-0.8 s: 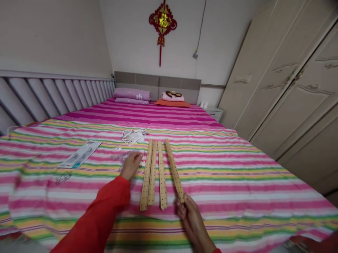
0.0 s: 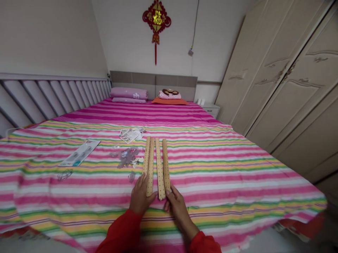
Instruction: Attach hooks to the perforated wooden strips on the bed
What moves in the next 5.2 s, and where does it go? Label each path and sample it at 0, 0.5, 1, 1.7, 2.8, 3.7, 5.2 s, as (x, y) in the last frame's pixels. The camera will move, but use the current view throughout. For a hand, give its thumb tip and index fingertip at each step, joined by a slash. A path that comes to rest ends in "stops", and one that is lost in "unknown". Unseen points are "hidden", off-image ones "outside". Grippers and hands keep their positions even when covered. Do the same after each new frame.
left hand: (153, 191)/(149, 176) (150, 195)/(152, 177) (151, 194)/(156, 180) (162, 192)/(158, 178) (156, 189)/(156, 180) (135, 158)/(134, 162) (113, 180)/(136, 195)
right hand: (167, 190)/(166, 182) (167, 191)/(168, 182) (166, 193)/(169, 181) (170, 192)/(170, 183) (173, 193)/(174, 186) (182, 191)/(179, 190) (252, 202)/(210, 200)

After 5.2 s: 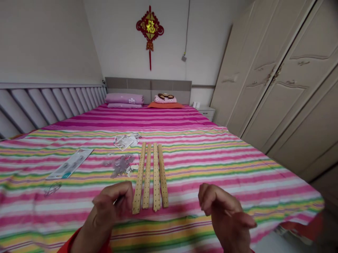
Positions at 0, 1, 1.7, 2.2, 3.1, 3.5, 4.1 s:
small white hook: hidden hidden (127, 159) (160, 188) (165, 202) (167, 199) (166, 195)
left hand: (98, 197)/(126, 211) (128, 168)/(129, 171) (125, 161)/(124, 161) (160, 189)/(159, 189) (164, 192)/(166, 183) (167, 201)/(165, 195) (162, 198)/(165, 190)
right hand: (246, 216)/(205, 212) (183, 182)/(184, 205) (173, 187)/(176, 205) (170, 188)/(167, 184) (164, 204)/(163, 202) (168, 201)/(168, 200) (168, 190)/(168, 194)

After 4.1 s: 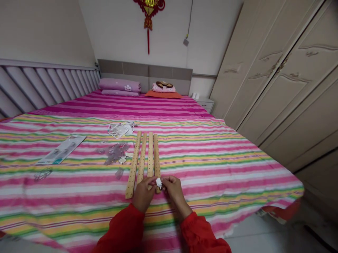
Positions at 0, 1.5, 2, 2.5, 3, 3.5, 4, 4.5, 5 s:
small white hook: hidden hidden hidden hidden hidden (126, 155) (127, 157) (130, 160) (132, 160)
small white hook: hidden hidden hidden hidden hidden (120, 155) (123, 159) (125, 157) (126, 158)
left hand: (155, 185)/(158, 178) (151, 186)/(157, 178) (153, 189)/(159, 181) (144, 177)/(148, 170) (121, 160)/(124, 160) (117, 155)/(116, 153) (121, 162)/(121, 157) (126, 161)/(123, 159) (127, 162)/(125, 161)

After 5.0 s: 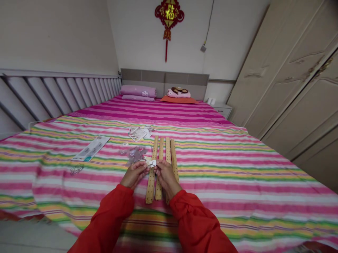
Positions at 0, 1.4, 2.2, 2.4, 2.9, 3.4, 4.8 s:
small white hook: (153, 164) (157, 162) (173, 174) (175, 176) (176, 180) (183, 178) (177, 178)
small white hook: (148, 161) (146, 159) (147, 171) stops
left hand: (148, 165)/(146, 164) (146, 162)/(144, 160) (171, 179)/(170, 178) (173, 178)/(170, 178) (178, 181)/(172, 183) (180, 179)/(177, 179) (173, 180)/(175, 176)
right hand: (155, 160)/(156, 162) (158, 162)/(158, 158) (175, 173)/(175, 168) (176, 177)/(174, 170) (179, 179)/(174, 177) (185, 175)/(183, 176) (178, 176)/(180, 176)

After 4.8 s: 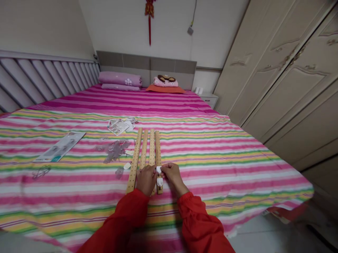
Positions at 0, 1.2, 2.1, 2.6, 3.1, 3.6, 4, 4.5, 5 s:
small white hook: (127, 166) (127, 166) (126, 165) (142, 162) (157, 166) (159, 157) stops
left hand: (156, 173)/(158, 168) (156, 173)/(159, 168) (127, 165)/(128, 162) (141, 165)/(141, 156) (154, 167)/(154, 164) (159, 156)/(158, 154) (157, 159)/(158, 154) stops
right hand: (161, 168)/(162, 168) (159, 167)/(163, 169) (163, 162)/(165, 170) (166, 161)/(166, 166) (161, 163)/(161, 161) (162, 154)/(162, 155) (160, 155)/(161, 156) stops

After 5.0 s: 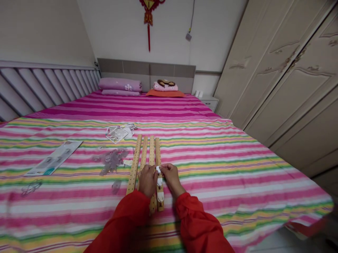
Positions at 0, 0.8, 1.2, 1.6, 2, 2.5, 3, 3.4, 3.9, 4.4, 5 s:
small white hook: hidden hidden hidden hidden (129, 162) (128, 164) (131, 164) (138, 169) (135, 171) (147, 169) (154, 163)
small white hook: hidden hidden hidden hidden hidden (122, 158) (125, 155) (131, 158) (132, 162) (127, 164) (128, 164)
left hand: (155, 171)/(157, 166) (156, 171)/(159, 169) (156, 172)/(159, 168) (134, 164)/(137, 161) (126, 165)/(129, 160) (126, 159)/(122, 157) (125, 156)/(124, 155) (132, 159)/(130, 158) (134, 163)/(133, 163) (127, 166)/(126, 162) (154, 163)/(151, 161)
right hand: (160, 167)/(161, 167) (159, 167)/(162, 167) (159, 166)/(163, 167) (161, 165)/(163, 170) (162, 164)/(164, 170) (162, 164)/(164, 170) (163, 165)/(164, 169) (150, 165)/(150, 164) (138, 171)/(138, 172) (151, 164)/(151, 164) (158, 166)/(160, 166)

